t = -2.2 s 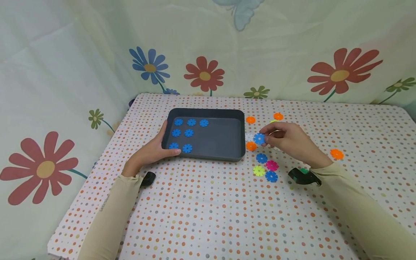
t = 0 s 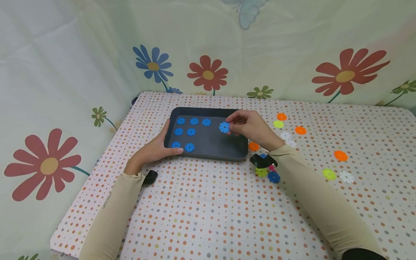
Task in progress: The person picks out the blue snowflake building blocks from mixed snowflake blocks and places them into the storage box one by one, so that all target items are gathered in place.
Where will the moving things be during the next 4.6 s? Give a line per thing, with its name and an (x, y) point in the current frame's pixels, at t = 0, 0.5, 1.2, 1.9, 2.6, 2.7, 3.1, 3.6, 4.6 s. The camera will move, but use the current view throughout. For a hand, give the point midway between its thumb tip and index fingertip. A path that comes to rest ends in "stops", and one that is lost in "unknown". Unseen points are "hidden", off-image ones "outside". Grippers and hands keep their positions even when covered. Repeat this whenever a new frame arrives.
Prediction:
blue snowflake block: (224, 128) (215, 125) (209, 123) (205, 126) (205, 131) stops
right hand: (237, 125) (227, 123) (220, 120) (216, 124) (215, 128) (216, 128) (216, 129) (215, 130) (215, 126)

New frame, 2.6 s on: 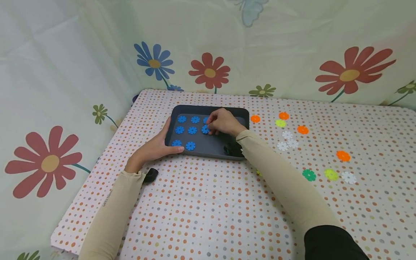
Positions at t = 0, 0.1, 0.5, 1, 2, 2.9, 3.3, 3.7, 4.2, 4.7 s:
right hand: (216, 127) (217, 127) (217, 128) (216, 129) (216, 125) (233, 118) (244, 121) (255, 126) (264, 136) (269, 142)

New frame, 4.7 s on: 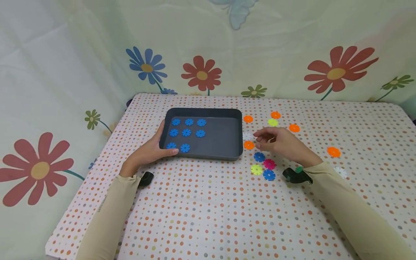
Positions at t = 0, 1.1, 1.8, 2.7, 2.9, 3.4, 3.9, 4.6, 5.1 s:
blue snowflake block: (259, 157) (258, 156) (258, 156) (258, 153) (258, 152) (255, 148) (247, 145) (231, 141) (218, 139)
right hand: (263, 141) (266, 155) (267, 156) (269, 150) (268, 148) (264, 145) (257, 141) (241, 138) (229, 135)

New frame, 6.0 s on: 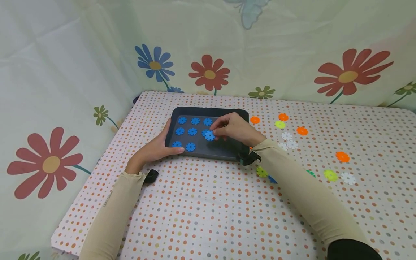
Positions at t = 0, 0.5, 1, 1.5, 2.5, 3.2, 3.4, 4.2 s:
blue snowflake block: (209, 136) (207, 137) (207, 144) stops
right hand: (221, 133) (217, 134) (217, 139) (218, 141) (217, 142) (221, 134) (231, 132) (264, 142)

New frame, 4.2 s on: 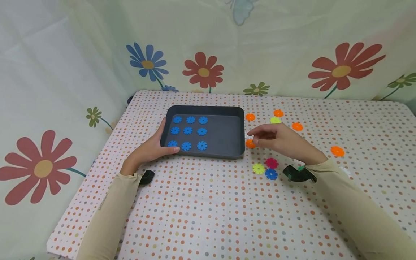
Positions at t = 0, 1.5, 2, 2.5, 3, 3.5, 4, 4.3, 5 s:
blue snowflake block: (271, 173) (271, 173) (271, 174) (275, 175) (275, 172) (269, 165) (263, 161) (259, 159) (248, 151)
right hand: (259, 140) (280, 171) (279, 175) (285, 174) (286, 167) (279, 160) (273, 156) (270, 154) (260, 148)

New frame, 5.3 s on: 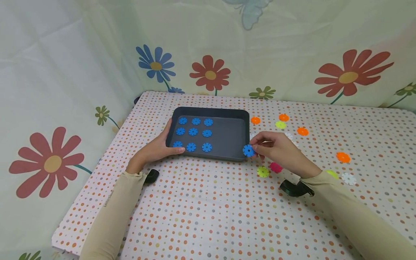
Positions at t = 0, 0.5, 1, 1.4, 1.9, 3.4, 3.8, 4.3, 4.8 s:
blue snowflake block: (248, 150) (242, 145) (232, 139) (227, 133) (222, 127) (220, 122) stops
right hand: (260, 147) (253, 142) (244, 137) (238, 131) (235, 124) (231, 119) (232, 120) (236, 120) (236, 121)

